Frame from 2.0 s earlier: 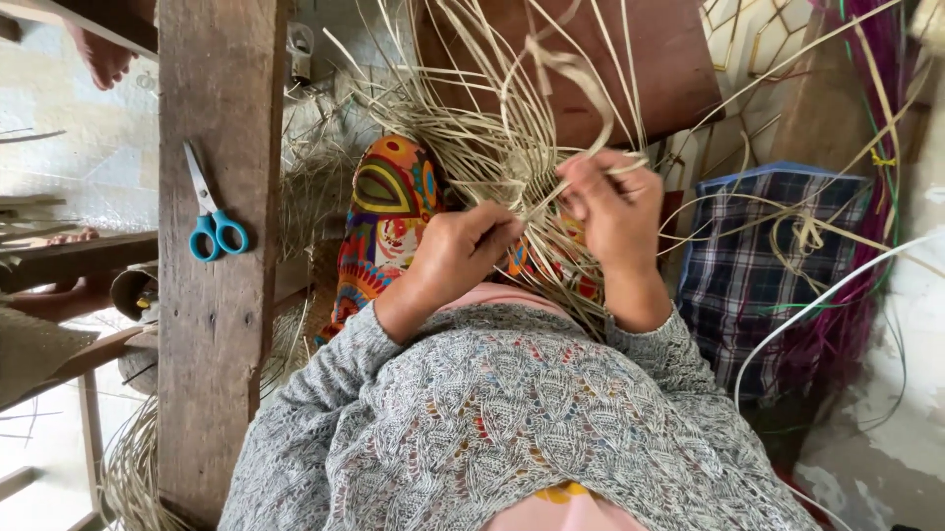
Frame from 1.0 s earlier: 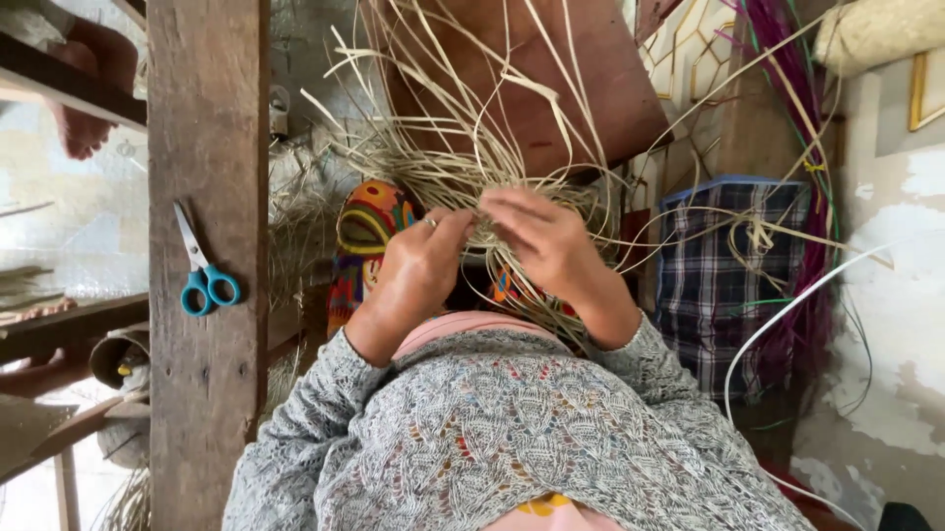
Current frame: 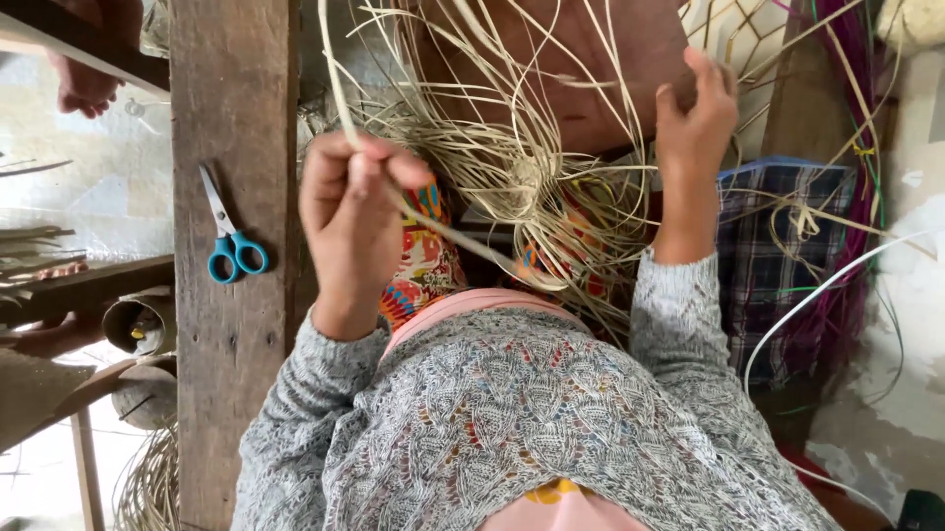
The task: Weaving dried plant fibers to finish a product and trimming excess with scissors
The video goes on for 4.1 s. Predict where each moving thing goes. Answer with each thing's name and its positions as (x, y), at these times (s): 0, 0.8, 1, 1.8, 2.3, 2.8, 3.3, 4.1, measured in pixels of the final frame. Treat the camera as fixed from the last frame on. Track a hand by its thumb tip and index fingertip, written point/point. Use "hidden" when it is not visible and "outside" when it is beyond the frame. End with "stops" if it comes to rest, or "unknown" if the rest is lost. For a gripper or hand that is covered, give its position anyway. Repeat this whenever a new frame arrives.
long dried fiber strand: (387, 184) (426, 143) (384, 133) (384, 120) (400, 128) (432, 253) (441, 137) (517, 211)
left hand: (369, 159)/(382, 154) (447, 157)/(462, 154) (387, 138)/(399, 134) (402, 135)/(414, 126) (406, 136)/(421, 131) (523, 231)/(440, 169) (510, 210)/(527, 192) (522, 224)/(519, 228)
right hand: (669, 83)/(678, 58) (534, 173)/(524, 176) (591, 147)/(578, 153) (568, 162)/(555, 152) (528, 188)/(516, 193) (544, 182)/(538, 185) (526, 205)/(525, 209) (528, 227)/(522, 226)

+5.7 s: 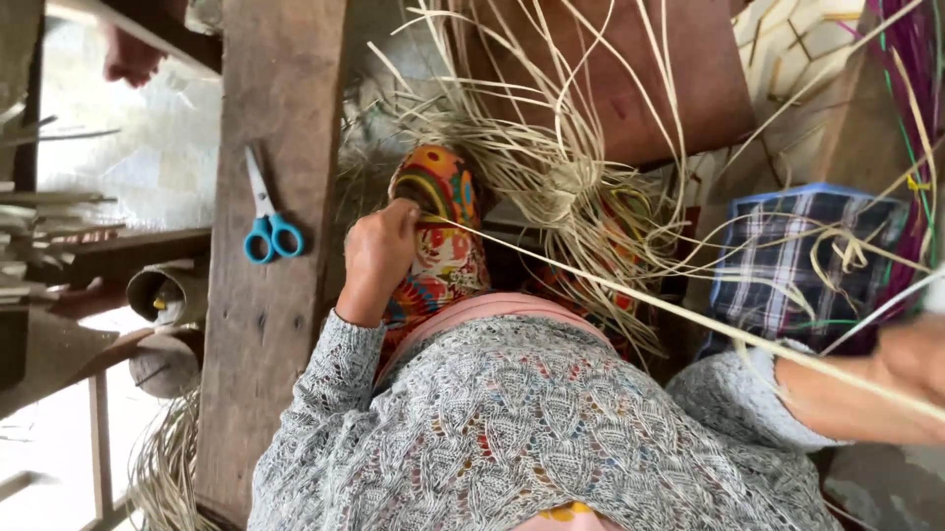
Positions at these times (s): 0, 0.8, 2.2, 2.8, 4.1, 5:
blue-handled scissors: (267, 218) (267, 218) (306, 221) (435, 235) (422, 262) (440, 292)
long dried fiber strand: (650, 299) (404, 217) (416, 262) (381, 200) (405, 243) (415, 310)
left hand: (410, 216)/(413, 215) (387, 278)/(405, 258) (406, 237)/(405, 245) (373, 234)/(382, 233) (392, 250)/(397, 250) (406, 274)/(409, 277)
right hand: (861, 249)/(847, 268) (439, 190)/(457, 191) (319, 191)/(299, 191) (464, 269)/(442, 220) (414, 302)/(403, 265) (469, 334)/(419, 290)

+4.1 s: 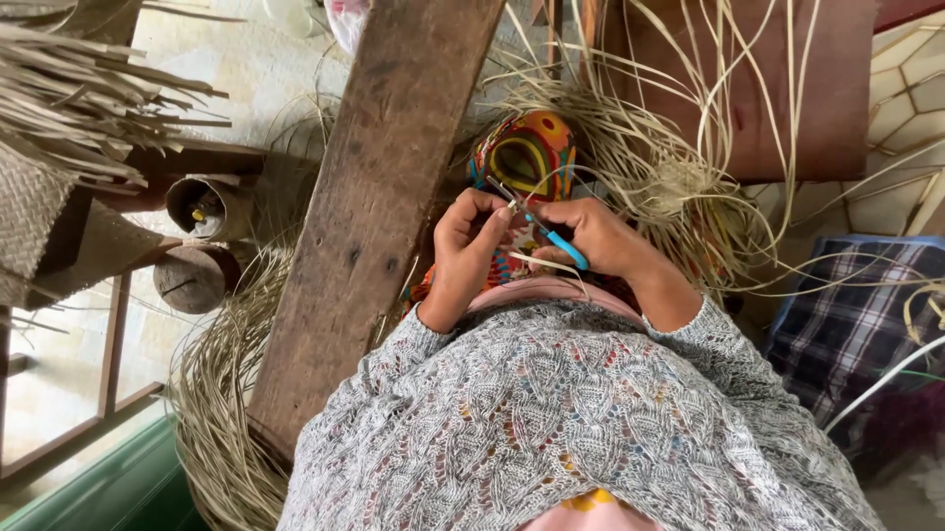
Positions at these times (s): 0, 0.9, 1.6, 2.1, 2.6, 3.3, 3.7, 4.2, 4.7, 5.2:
blue-handled scissors: (543, 230) (577, 265) (583, 260) (591, 260) (596, 251) (605, 242) (627, 236) (900, 282) (943, 249) outside
long dried fiber strand: (520, 207) (533, 277) (536, 287) (537, 274) (532, 270) (503, 218) (544, 195) (573, 218) (568, 249) (638, 202)
left hand: (506, 211)/(508, 212) (534, 239)/(531, 242) (543, 239)/(537, 243) (533, 234)/(524, 241) (530, 231)/(524, 236) (465, 162)/(465, 162) (470, 215)/(465, 212) (564, 181)/(556, 176) (599, 203)/(599, 193) (620, 196)/(620, 193)
right hand: (513, 268)/(506, 229) (583, 312)/(527, 258) (563, 320)/(528, 257) (554, 309)/(537, 252) (582, 297)/(552, 253) (587, 264)/(574, 228) (629, 244)/(614, 211) (854, 300)/(908, 266) (924, 261)/(932, 242) outside

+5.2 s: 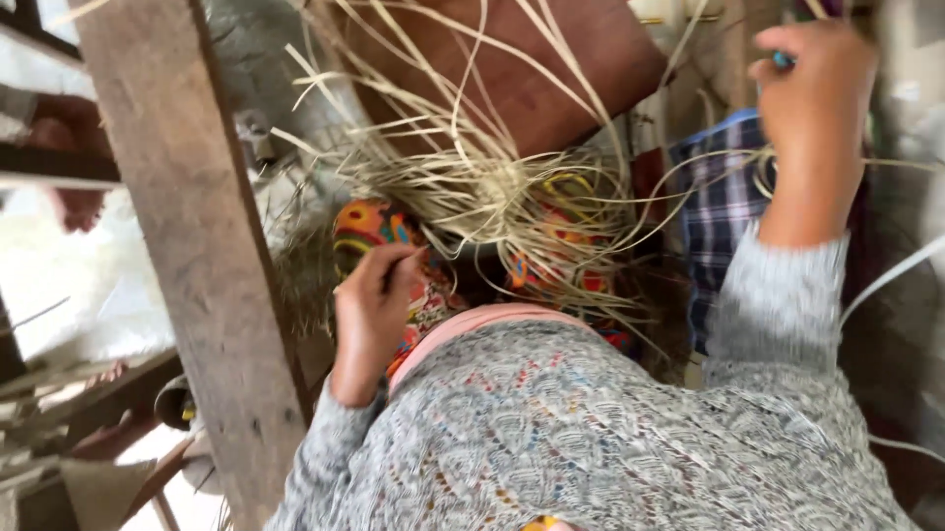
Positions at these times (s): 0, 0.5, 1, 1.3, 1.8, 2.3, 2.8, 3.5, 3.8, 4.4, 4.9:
long dried fiber strand: (436, 254) (485, 258) (277, 135) (345, 344) (500, 260) (416, 189) (439, 216) (537, 224) (558, 247) (319, 205) (544, 229)
left hand: (413, 261)/(417, 255) (474, 254)/(474, 249) (314, 215)/(321, 215) (320, 259)/(325, 265) (499, 266)/(497, 261) (387, 210)/(396, 208) (440, 218)/(444, 207) (553, 212)/(554, 198) (544, 226)/(556, 215) (253, 176)/(270, 171) (526, 226)/(540, 199)
right hand: (752, 74)/(746, 52) (536, 216)/(531, 205) (578, 206)/(577, 202) (586, 211)/(583, 208) (504, 266)/(503, 259) (632, 142)/(626, 134) (681, 109)/(662, 94) (588, 172)/(585, 163) (575, 204)/(571, 199) (595, 179)/(593, 185) (553, 215)/(545, 208)

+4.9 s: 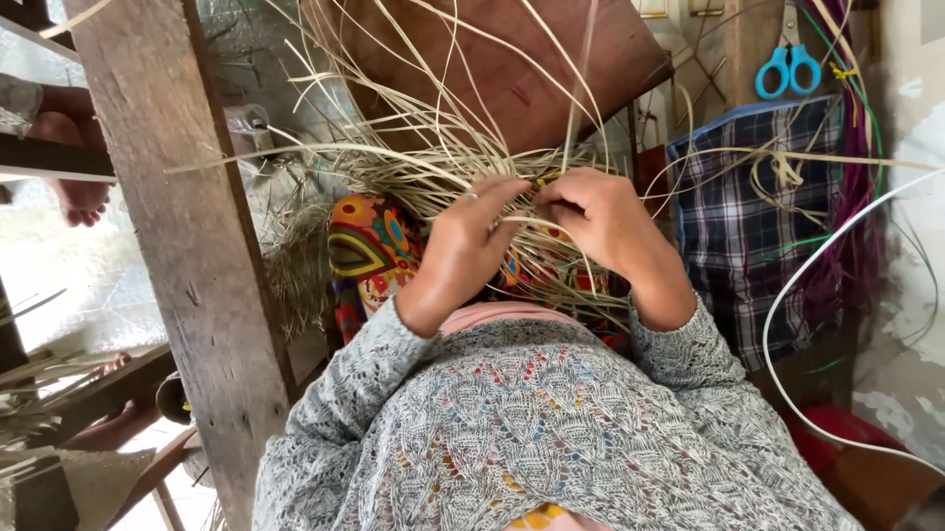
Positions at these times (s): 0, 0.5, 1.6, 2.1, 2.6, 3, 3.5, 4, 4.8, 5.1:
blue-handled scissors: (789, 55) (789, 55) (789, 55) (789, 55) (789, 55) (769, 65) (580, 185) (372, 267) (413, 258) (690, 116)
long dried fiber strand: (532, 221) (485, 207) (477, 222) (528, 232) (486, 229) (441, 218) (312, 230) (309, 247) (292, 254) (363, 234)
left hand: (513, 218)/(527, 190) (460, 212)/(463, 203) (440, 232)/(445, 221) (516, 234)/(520, 212) (509, 220)/(504, 216) (459, 204)/(462, 205) (330, 217)/(337, 231) (331, 243)/(324, 250) (295, 248)/(295, 252) (369, 223)/(369, 232)
right hand: (541, 207)/(533, 200) (582, 185)/(576, 186) (534, 219)/(538, 227) (538, 214)/(541, 204) (699, 109)/(704, 100) (773, 71)/(786, 26) (587, 196)/(565, 172) (381, 291)/(361, 251) (420, 285)/(416, 225) (653, 136)/(686, 104)

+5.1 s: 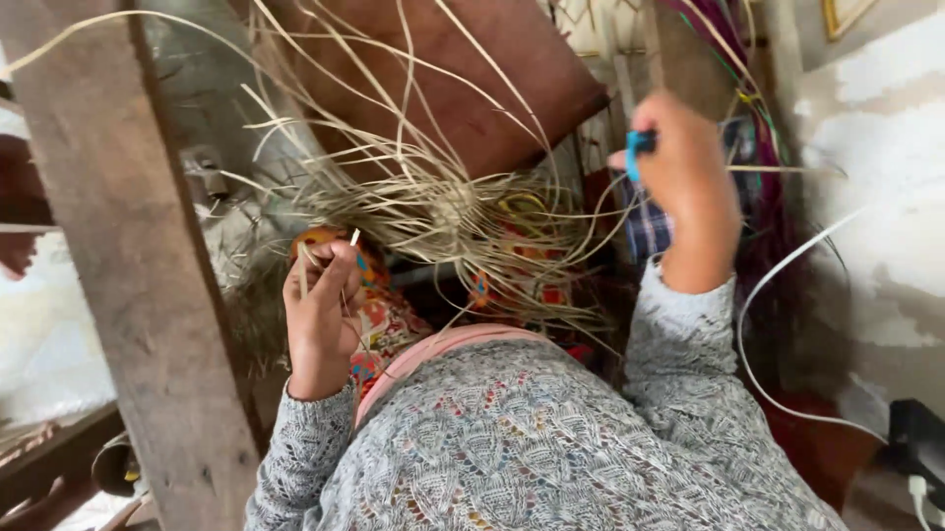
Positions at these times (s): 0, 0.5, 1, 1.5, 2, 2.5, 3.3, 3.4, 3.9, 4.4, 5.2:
blue-handled scissors: (638, 145) (716, 126) (723, 117) stops
long dried fiber strand: (340, 258) (468, 217) (496, 212) (475, 162) (504, 132) (516, 162) (448, 196) (443, 179) (457, 121) (449, 186) (461, 217)
left hand: (346, 248)/(346, 256) (471, 199)/(466, 209) (462, 174)/(471, 174) (465, 191)/(486, 205) (366, 215)/(375, 235) (362, 205)/(339, 158) (442, 187)/(443, 192) (404, 180)/(409, 184) (296, 177)/(300, 186) (465, 194)/(456, 200) (484, 214)/(462, 212)
right hand: (607, 163)/(633, 135) (708, 131)/(716, 120) (487, 204)/(490, 206) (486, 152)/(506, 127) (625, 58)/(625, 66) (509, 151)/(512, 150) (463, 198)/(467, 200) (485, 178)/(483, 185) (597, 89)/(598, 98) (454, 183)/(451, 174) (470, 229)/(484, 224)

